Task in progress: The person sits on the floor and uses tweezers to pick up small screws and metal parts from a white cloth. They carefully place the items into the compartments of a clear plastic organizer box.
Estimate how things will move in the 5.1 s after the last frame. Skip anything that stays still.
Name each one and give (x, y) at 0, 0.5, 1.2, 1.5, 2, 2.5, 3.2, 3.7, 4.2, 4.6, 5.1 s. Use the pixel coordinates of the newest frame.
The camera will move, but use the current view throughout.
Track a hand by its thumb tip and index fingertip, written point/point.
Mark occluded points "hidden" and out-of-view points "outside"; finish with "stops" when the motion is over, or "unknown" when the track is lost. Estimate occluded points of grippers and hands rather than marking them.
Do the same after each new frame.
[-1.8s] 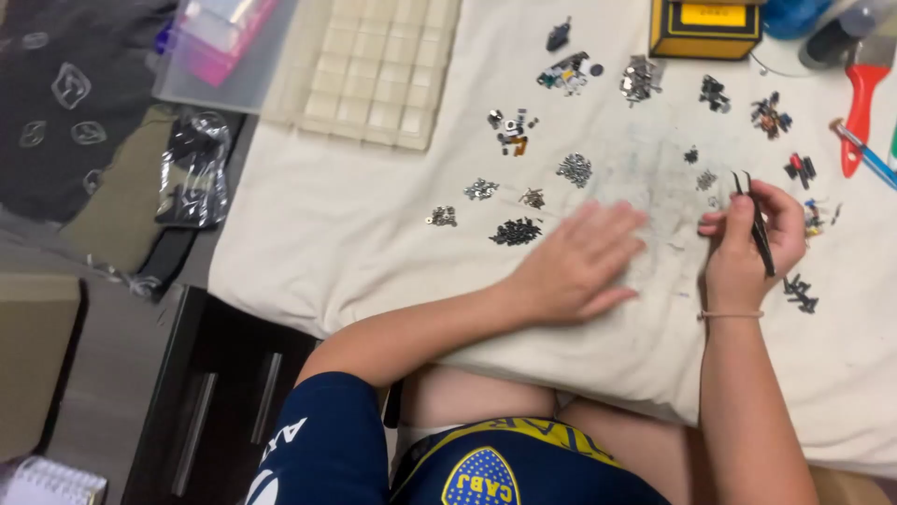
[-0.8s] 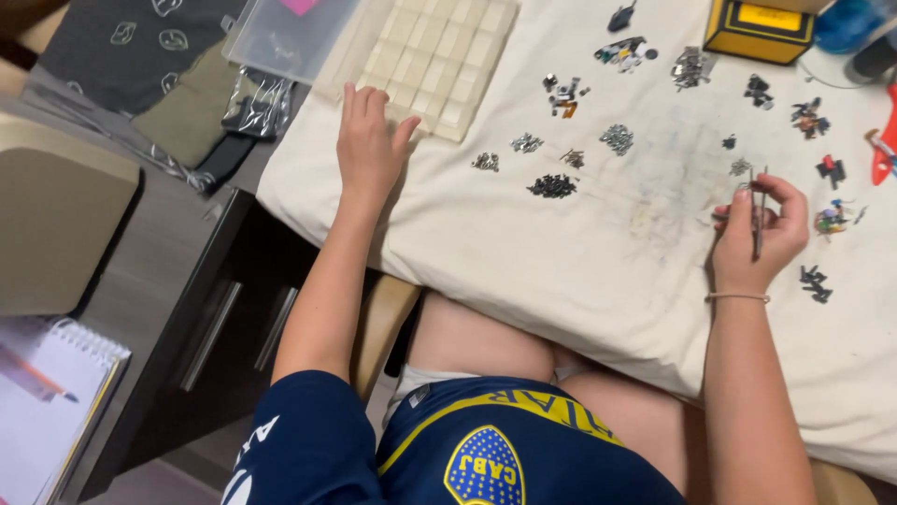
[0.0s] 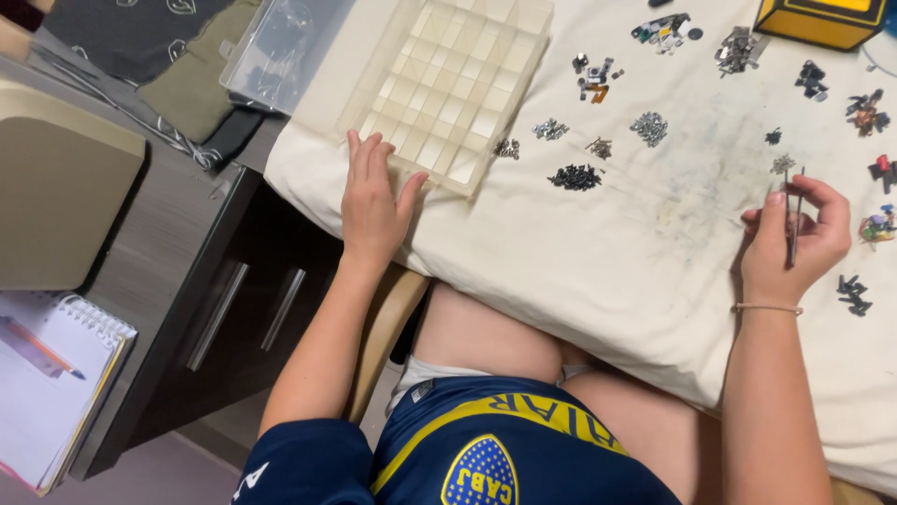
black curved tweezers: (792, 219) (751, 252) (711, 265) (766, 266) (734, 210) (546, 138) (540, 139) (542, 138) (482, 130) (534, 137) (534, 141)
clear plastic organizer box with hinged lid: (421, 84) (413, 62) stops
left hand: (423, 174)/(394, 151) (405, 160)/(341, 132) (422, 197)/(322, 148) (551, 270)/(560, 202) (559, 281)/(545, 227) (564, 259)/(536, 191) stops
right hand: (781, 192)/(794, 184) (748, 209)/(743, 185) (701, 261)/(707, 218) (771, 287)/(758, 217) (720, 222)/(779, 148) (534, 147)/(538, 134) (545, 141)/(528, 139) (551, 137)/(534, 136) (502, 128)/(473, 124) (549, 140)/(528, 131) (540, 142)/(524, 138)

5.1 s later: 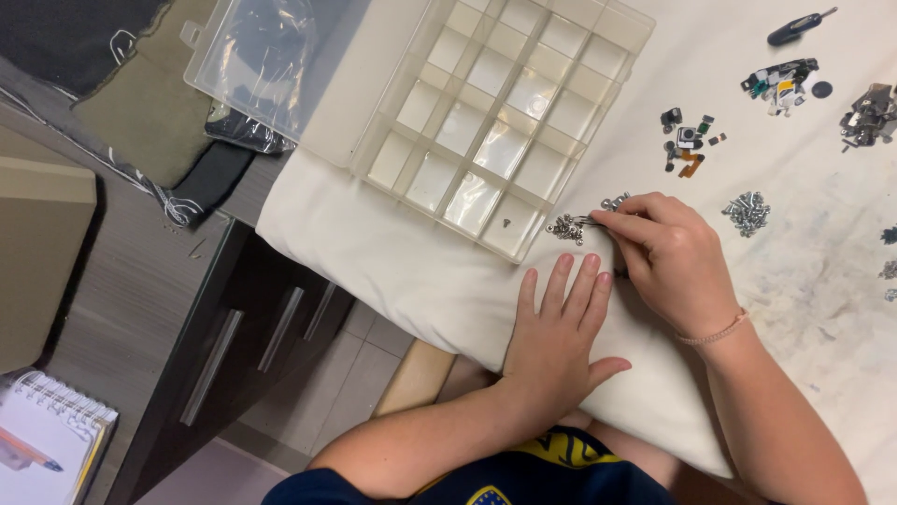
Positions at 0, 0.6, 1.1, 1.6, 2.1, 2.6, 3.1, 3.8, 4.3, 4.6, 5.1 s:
black curved tweezers: (607, 222) (552, 220) (618, 221) (618, 216) (580, 201) (602, 224) (602, 222) (643, 234) (618, 245) stops
right hand: (616, 224)/(594, 216) (582, 222)/(547, 212) (633, 225)/(615, 217) (639, 221)/(619, 214) (603, 206)/(578, 191) (613, 229)/(599, 217) (617, 227)/(602, 216) (648, 243)/(640, 222) (629, 253)/(611, 235) stops

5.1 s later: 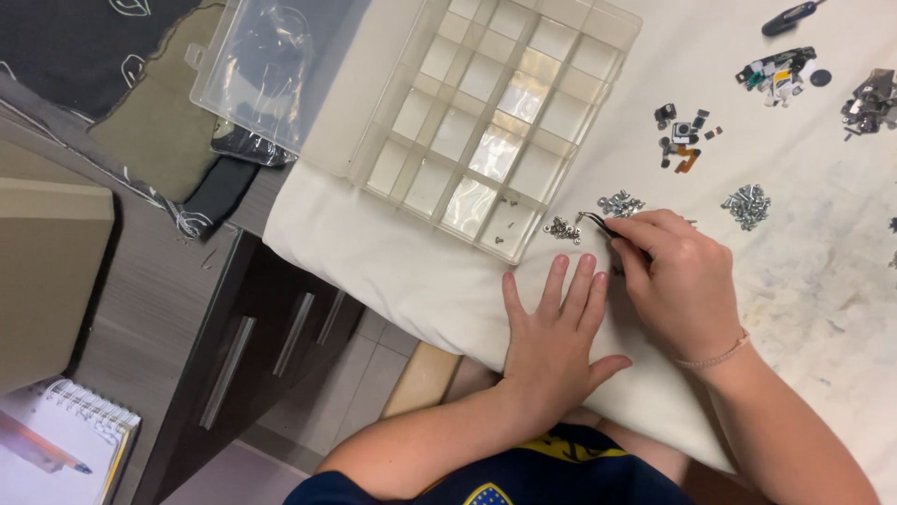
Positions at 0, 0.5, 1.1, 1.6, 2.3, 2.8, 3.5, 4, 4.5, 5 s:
black curved tweezers: (612, 231) (546, 227) (598, 227) (593, 223) (594, 228) (553, 222) (597, 230) stops
small silver screw: (579, 217) (507, 221) hidden hidden hidden hidden hidden hidden hidden hidden
right hand: (625, 238)/(609, 224) (565, 233)/(545, 224) (605, 230)/(588, 217) (600, 222)/(585, 214) (602, 231)/(587, 219) (572, 224)/(552, 215) (608, 230)/(589, 223) stops

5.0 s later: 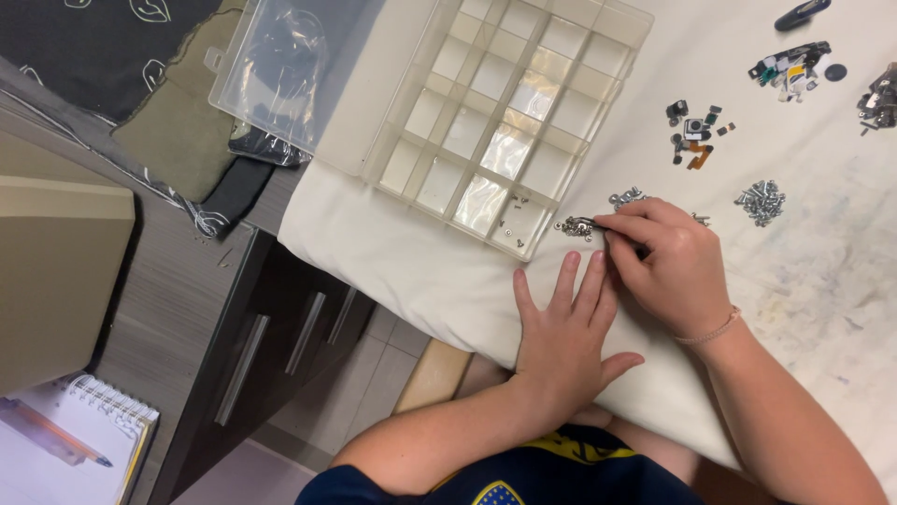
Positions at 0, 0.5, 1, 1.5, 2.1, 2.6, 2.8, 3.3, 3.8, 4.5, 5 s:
black curved tweezers: (604, 227) (574, 225) (623, 228) (613, 228) (569, 226) (631, 234) (627, 235) (606, 227) (617, 227) (607, 224) (566, 229)
right hand: (619, 229)/(599, 223) (585, 229)/(566, 214) (632, 235)/(612, 221) (623, 232)/(604, 223) (584, 233)/(562, 216) (640, 237)/(621, 226) (633, 236)/(617, 228) (622, 231)/(602, 217) (626, 232)/(604, 220) (620, 225)/(599, 220) (589, 235)/(563, 222)

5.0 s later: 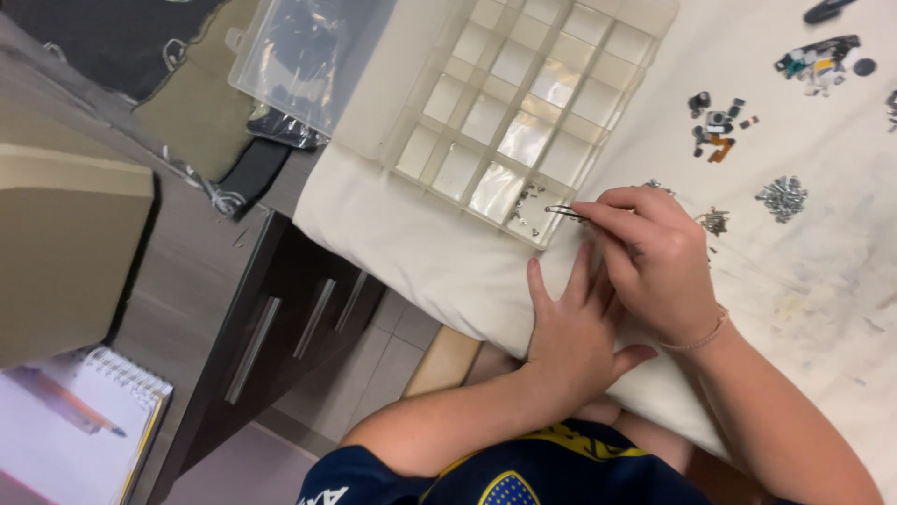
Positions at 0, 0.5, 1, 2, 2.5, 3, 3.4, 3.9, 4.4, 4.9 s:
black curved tweezers: (582, 215) (615, 223) (613, 224) (620, 224) (626, 218) (624, 212) (639, 223) (640, 221) (581, 219) (639, 238)
right hand: (606, 221)/(579, 208) (618, 227)/(601, 214) (623, 224)/(601, 216) (625, 228)/(608, 215) (631, 223)/(615, 211) (636, 219)/(614, 199) (645, 227)/(627, 218) (645, 225)/(628, 214) (596, 223)/(575, 211) (640, 248)/(632, 230)

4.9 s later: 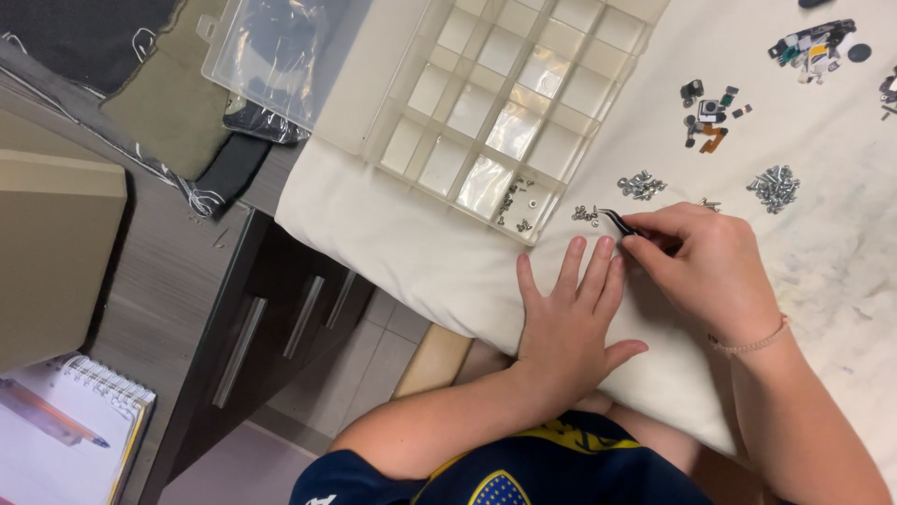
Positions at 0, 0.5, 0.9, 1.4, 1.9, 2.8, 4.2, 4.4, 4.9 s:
black curved tweezers: (632, 231) (637, 230) (583, 227) (636, 226) (635, 228) (628, 219) stops
right hand: (633, 241)/(625, 223) (640, 237)/(630, 222) (581, 233)/(570, 210) (639, 231)/(626, 218) (639, 229)/(627, 219) (635, 219)/(619, 211) (626, 217)/(611, 207) stops

